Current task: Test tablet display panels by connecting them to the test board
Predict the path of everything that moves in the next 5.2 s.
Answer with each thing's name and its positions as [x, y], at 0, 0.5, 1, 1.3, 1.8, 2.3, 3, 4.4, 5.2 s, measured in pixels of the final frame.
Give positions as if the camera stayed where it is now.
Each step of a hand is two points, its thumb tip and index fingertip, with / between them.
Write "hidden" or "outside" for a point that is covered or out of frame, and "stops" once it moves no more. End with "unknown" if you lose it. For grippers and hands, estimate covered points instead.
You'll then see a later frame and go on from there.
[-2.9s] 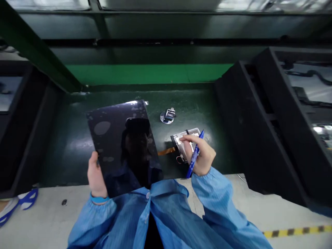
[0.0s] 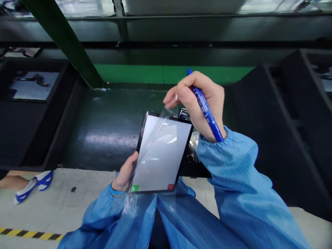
tablet display panel: [162, 154] [162, 158] [167, 153] [167, 151] [165, 151] [160, 146] [159, 146] [160, 148] hidden
blue pen: [205, 107] [194, 108] [190, 109] [190, 111] [192, 109] [201, 107] [203, 106] [198, 107] [196, 86]
clear protective film: [153, 152] [129, 124] [147, 117] [143, 117] [146, 116] [153, 110] [153, 112] [149, 117] [139, 133]
left hand: [141, 151]/[147, 153] [135, 144]/[150, 139] [136, 143]/[139, 133] [135, 144]/[137, 135] [133, 145]/[133, 135] [133, 143]/[143, 139] [133, 144]/[141, 139] [133, 145]/[136, 145] unknown
right hand: [167, 100]/[170, 98] [185, 110]/[173, 81] [183, 103]/[173, 92] [182, 105]/[173, 95] [183, 105]/[174, 93] [196, 98]/[178, 90] [197, 99]/[176, 89] [189, 95]/[175, 93] [158, 67]/[147, 84]

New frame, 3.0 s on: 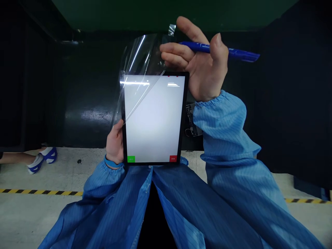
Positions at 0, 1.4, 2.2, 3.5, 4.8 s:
tablet display panel: [154, 119] [154, 122] hidden [140, 119] [143, 120]
blue pen: [219, 51] [210, 56] hidden [222, 118] [218, 117]
clear protective film: [141, 69] [138, 80] [113, 98] hidden hidden
left hand: [121, 118]/[131, 112] [122, 119]/[126, 120] unknown
right hand: [213, 32]/[178, 22] [198, 31]/[175, 31] unknown

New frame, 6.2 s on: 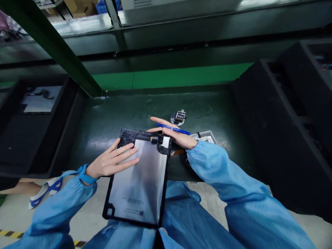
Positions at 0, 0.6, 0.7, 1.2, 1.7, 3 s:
tablet display panel: [139, 177] [136, 154] [134, 151] [136, 147] stops
blue pen: [174, 129] [186, 139] [186, 142] [179, 144] [177, 149] [190, 125]
orange flex cable: [177, 152] [177, 152] [177, 152] [168, 146] hidden [169, 152]
left hand: [124, 157]/[139, 159] [120, 145]/[134, 139] [116, 142]/[132, 135] [157, 141]/[162, 141] [157, 145]/[159, 147] [134, 178]/[146, 162]
right hand: [160, 128]/[151, 120] [167, 138]/[162, 127] [166, 143]/[162, 134] [163, 145]/[168, 142] [161, 145]/[162, 146] [181, 122]/[178, 108]

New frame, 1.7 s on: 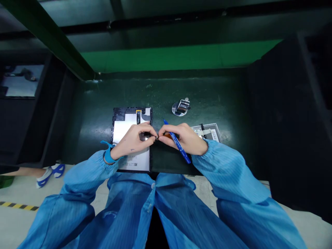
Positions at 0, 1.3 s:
blue pen: [177, 142] [194, 115]
left hand: [155, 137]/[157, 140] [131, 168]/[143, 153]
right hand: [159, 138]/[160, 139] [183, 113]/[182, 95]

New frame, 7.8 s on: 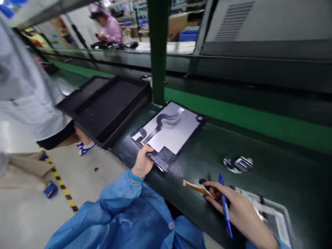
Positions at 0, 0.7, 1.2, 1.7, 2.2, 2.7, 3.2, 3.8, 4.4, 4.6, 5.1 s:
tablet display panel: [169, 133] [175, 152] [186, 157] stops
blue pen: [225, 206] [257, 215] [240, 208] [195, 182] [189, 184] [231, 205] [238, 210] [265, 220] [243, 202] [245, 204] [247, 206]
orange flex cable: [198, 189] [213, 192] [210, 190] [211, 192] [211, 192] [217, 196] [216, 197] [226, 207] [216, 185] [217, 185] [219, 186]
left hand: [154, 148]/[154, 136] [172, 173]/[187, 177] [181, 200]/[201, 205] [159, 153]/[158, 140] [159, 155]/[161, 142] [163, 163]/[167, 149] [192, 202]/[204, 186] [178, 155]/[175, 148] [199, 170]/[193, 199] [205, 177]/[198, 200] [206, 187]/[197, 194]
right hand: [207, 196]/[205, 186] [222, 194]/[223, 190] [222, 183]/[214, 175] [169, 165]/[177, 176] [170, 167]/[176, 177] [210, 189]/[223, 194] [217, 195]/[231, 201] [234, 198]/[249, 205] [214, 183]/[229, 188] [215, 184]/[230, 191] [216, 186]/[231, 193]

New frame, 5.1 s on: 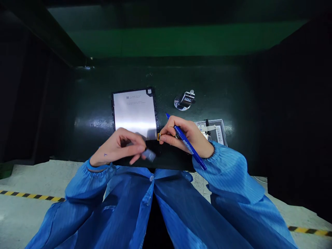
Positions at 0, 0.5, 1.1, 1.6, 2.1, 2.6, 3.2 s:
left hand: [148, 146]/[145, 156] [149, 135]/[152, 137] [150, 137]/[153, 141] [148, 134]/[148, 140] stops

